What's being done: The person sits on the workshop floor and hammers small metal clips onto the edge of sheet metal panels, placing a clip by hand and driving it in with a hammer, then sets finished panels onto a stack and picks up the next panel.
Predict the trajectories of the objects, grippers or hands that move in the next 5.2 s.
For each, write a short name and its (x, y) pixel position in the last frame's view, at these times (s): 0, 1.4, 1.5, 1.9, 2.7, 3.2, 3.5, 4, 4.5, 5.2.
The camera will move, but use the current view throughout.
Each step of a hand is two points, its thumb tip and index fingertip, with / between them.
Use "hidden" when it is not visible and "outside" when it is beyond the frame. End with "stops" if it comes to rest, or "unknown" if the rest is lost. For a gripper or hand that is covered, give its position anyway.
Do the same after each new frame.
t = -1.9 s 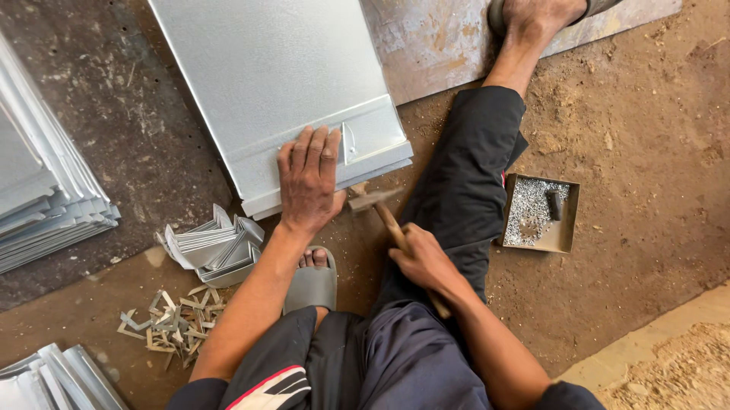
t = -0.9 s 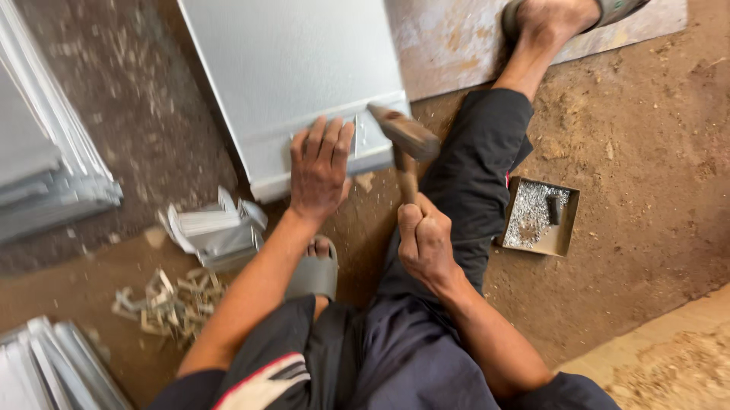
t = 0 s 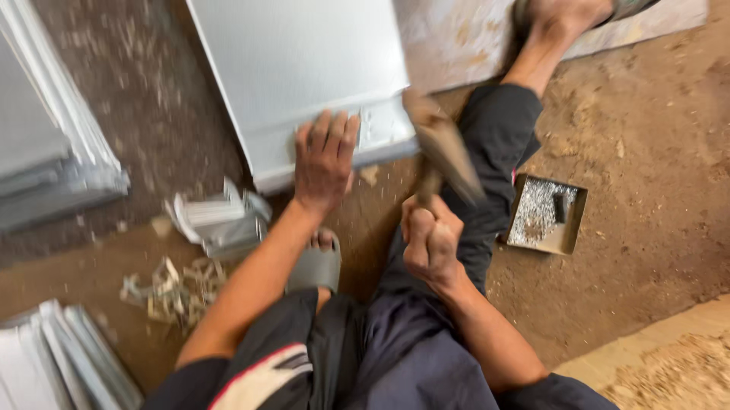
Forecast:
wooden-handled hammer: hidden (433, 226) (417, 226) (424, 233) (424, 233) (424, 233) (424, 233) (409, 215) (385, 182) (369, 166)
sheet metal panel: (306, 82) (303, 70) (306, 73) (308, 67) (334, 61) (355, 72) (358, 70) (341, 66) (343, 74) (347, 63)
small folded metal clip: (358, 129) (360, 125) (365, 124) (372, 121) (370, 116) (380, 99) (380, 93) (373, 114) (384, 110) (388, 106)
left hand: (345, 161)/(352, 116) (347, 158)/(356, 115) (359, 161)/(363, 114) (374, 165)/(369, 110) (341, 175)/(340, 150) (350, 165)/(337, 138) (349, 165)/(333, 137) (348, 176)/(338, 152) (370, 111)/(371, 107) (369, 114)/(371, 106)
right hand: (409, 195)/(404, 212) (406, 247)/(424, 266) (386, 239)/(403, 257) (541, 205)/(551, 197) (490, 197)/(490, 188) (364, 160)/(364, 153) (375, 164)/(379, 155) (394, 235)/(401, 230) (400, 204)/(408, 222) (399, 197)/(403, 222)

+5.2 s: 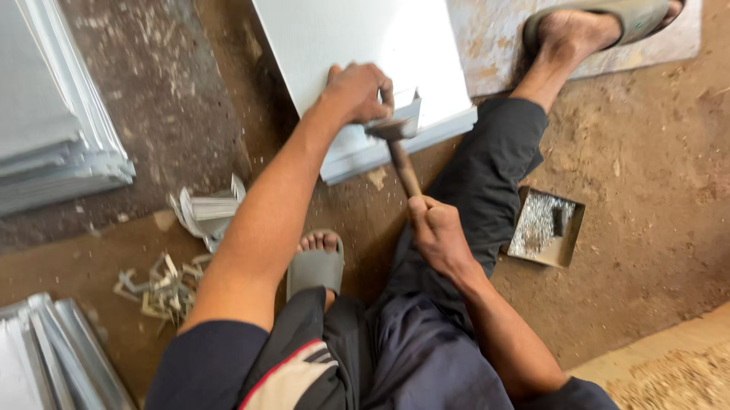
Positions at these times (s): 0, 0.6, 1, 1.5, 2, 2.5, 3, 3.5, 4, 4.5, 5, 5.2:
wooden-handled hammer: (403, 169) (396, 172) (425, 201) (398, 168) (396, 179) (402, 219) (415, 223) (415, 223) (415, 223) (415, 223) (415, 223) (403, 207)
sheet metal panel: (365, 68) (367, 70) (372, 85) (366, 64) (371, 79) (360, 78) (359, 80) (361, 73) (361, 66) (363, 71) (388, 65) (361, 75)
small folded metal clip: (401, 113) (402, 113) (397, 119) (400, 113) (397, 117) (393, 122) (394, 121) (390, 120) (390, 120) (390, 120) (407, 93) (401, 119)
left hand: (383, 119)/(385, 112) (386, 119)/(388, 111) (388, 118)/(390, 111) (382, 117)/(387, 109) (385, 118)/(387, 110) (381, 119)/(381, 105) (383, 115)/(379, 105) (369, 171)/(360, 147) (355, 171)/(355, 150) (356, 164)/(358, 148) (369, 161)/(358, 131) (353, 174)/(361, 154)
right hand: (411, 202)/(413, 228) (407, 202)/(407, 222) (419, 208)/(411, 220) (410, 201)/(411, 222) (407, 197)/(411, 217) (390, 226)/(402, 223) (522, 232)/(525, 231) (522, 231)/(523, 233) (448, 208)/(447, 203) (372, 190)/(372, 184) (389, 164)/(396, 151) (403, 234)/(412, 226)

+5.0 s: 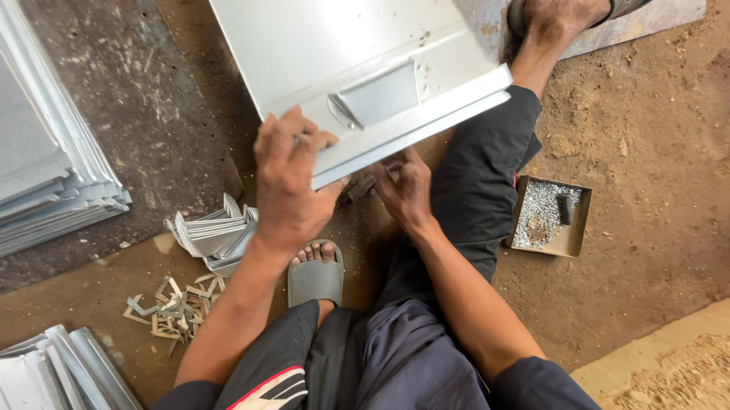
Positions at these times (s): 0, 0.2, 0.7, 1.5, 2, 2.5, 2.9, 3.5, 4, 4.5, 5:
wooden-handled hammer: (370, 189) (395, 209) (402, 194) (386, 169) (376, 163) (371, 163) (378, 158) (374, 161) (397, 220) (392, 195) (390, 188)
sheet metal panel: (354, 71) (334, 81) (329, 69) (334, 83) (330, 72) (332, 75) (331, 66) (336, 65) (343, 69) (58, 128) outside
small folded metal clip: (376, 97) (373, 125) (373, 125) (373, 125) (373, 125) (373, 125) (373, 125) (373, 125) (379, 124) (152, 166) hidden
left hand: (347, 170)/(330, 141) (339, 181)/(344, 161) (339, 181)/(344, 160) (341, 175)/(346, 159) (335, 179)/(341, 158) (335, 176)/(341, 155) (334, 176)/(339, 157) (334, 176)/(342, 157) (386, 152)/(374, 106) (260, 189)/(169, 138) outside
right hand: (376, 167)/(382, 154) (400, 236)/(409, 227) (415, 220)/(419, 240) (400, 197)/(406, 217) (396, 194)/(408, 219) (385, 196)/(396, 214) (393, 196)/(394, 219) (381, 194)/(388, 208) (389, 237)/(407, 253) (386, 220)/(393, 231) (388, 213)/(390, 218)

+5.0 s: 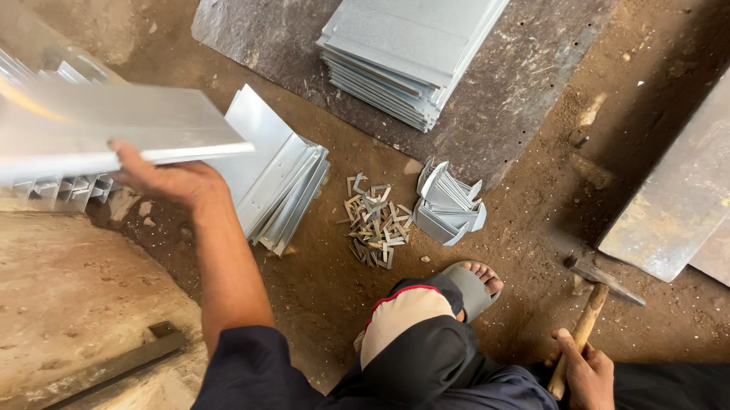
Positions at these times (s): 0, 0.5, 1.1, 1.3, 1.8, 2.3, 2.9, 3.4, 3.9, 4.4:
wooden-handled hammer: (587, 319) (589, 318) (585, 317) (587, 320) (585, 328) (591, 341) (584, 347) stops
sheet metal panel: (120, 128) (246, 166) (460, 199) stops
sheet metal panel: (411, 32) (411, 32) (411, 32) outside outside (614, 56) outside outside stops
small folded metal clip: hidden hidden hidden hidden hidden hidden hidden hidden (440, 235) (672, 242)
left hand: (134, 148)/(107, 139) (244, 202)/(262, 198) (365, 120)/(361, 111) (406, 83)/(410, 62) (436, 50)/(435, 45) (473, 56)/(471, 47) (552, 237)/(556, 239) (470, 220)/(467, 209) (433, 245)/(439, 241) (657, 238)/(664, 237)
right hand: (562, 332)/(554, 335) (568, 334)/(559, 336) (556, 329)/(549, 340) (560, 337)/(551, 344) (559, 342)/(565, 342) (595, 338)/(602, 326) (692, 311)/(667, 299) (600, 331)/(622, 333) outside outside

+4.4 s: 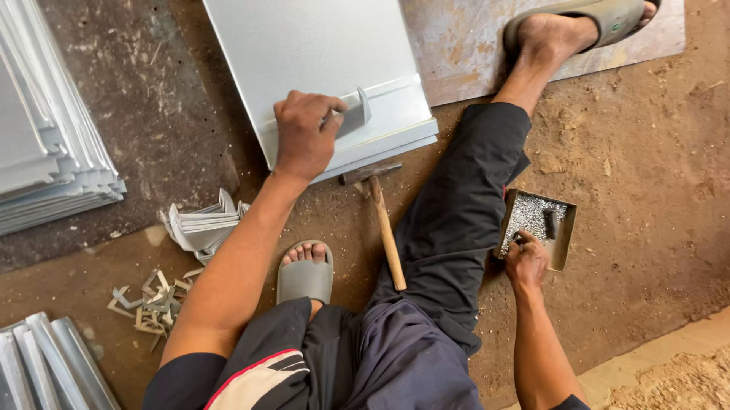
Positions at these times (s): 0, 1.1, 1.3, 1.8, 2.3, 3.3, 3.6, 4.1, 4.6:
wooden-handled hammer: (383, 222) (383, 222) (383, 222) (383, 222) (383, 222) (411, 187) (399, 180) (403, 177) (410, 184)
sheet metal panel: (319, 77) (319, 77) (319, 77) (320, 78) (347, 74) (317, 88) (314, 91) (317, 95) (313, 88)
small folded metal clip: (348, 116) (345, 129) (350, 123) (355, 129) (351, 105) (355, 134) stops
left hand: (339, 121)/(341, 117) (401, 211)/(402, 195) (385, 173)/(368, 124) (338, 154)/(351, 117) (346, 157)/(340, 91) (340, 163)/(351, 123) (336, 164)/(351, 123) (362, 179)/(353, 125) (369, 170)/(353, 123)
right hand: (513, 237)/(515, 233) (410, 205)/(409, 200) (384, 207)/(384, 204) (373, 179)/(373, 178) (372, 146)/(372, 146) (415, 218)/(412, 243) (406, 208)/(405, 233) (408, 207)/(408, 232) (411, 212)/(409, 231)

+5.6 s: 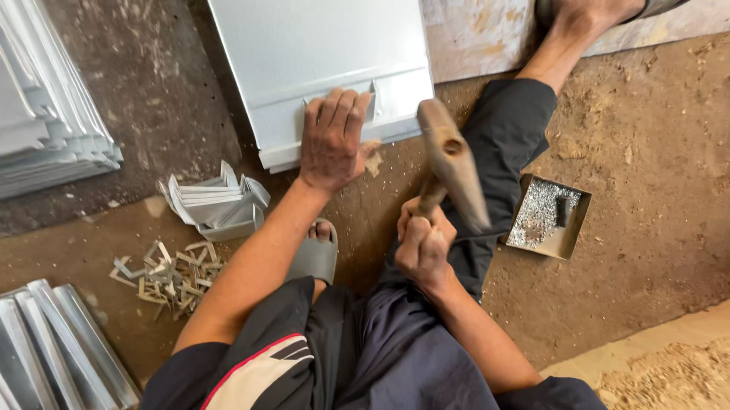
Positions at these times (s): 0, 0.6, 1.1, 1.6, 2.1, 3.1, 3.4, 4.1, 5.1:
wooden-handled hammer: (437, 188) (437, 174) (398, 152) (434, 148) (413, 139) (403, 218) (403, 218) (403, 218) (410, 215)
sheet metal panel: (325, 71) (320, 63) (319, 47) (318, 44) (313, 50) (319, 38) (317, 39) (308, 40) (308, 52)
left hand: (376, 142)/(365, 93) (378, 144)/(366, 91) (377, 140)/(365, 91) (380, 146)/(367, 89) (377, 144)/(361, 88) (374, 143)/(359, 85) (375, 145)/(360, 88) (361, 141)/(358, 88) (345, 150)/(358, 104)
right hand: (412, 202)/(407, 214) (418, 197)/(410, 209) (404, 189)/(402, 208) (431, 169)/(415, 199) (420, 158)/(415, 185) (525, 212)/(531, 206) (544, 216)/(548, 217) (388, 165)/(387, 160) (405, 235)/(411, 227)

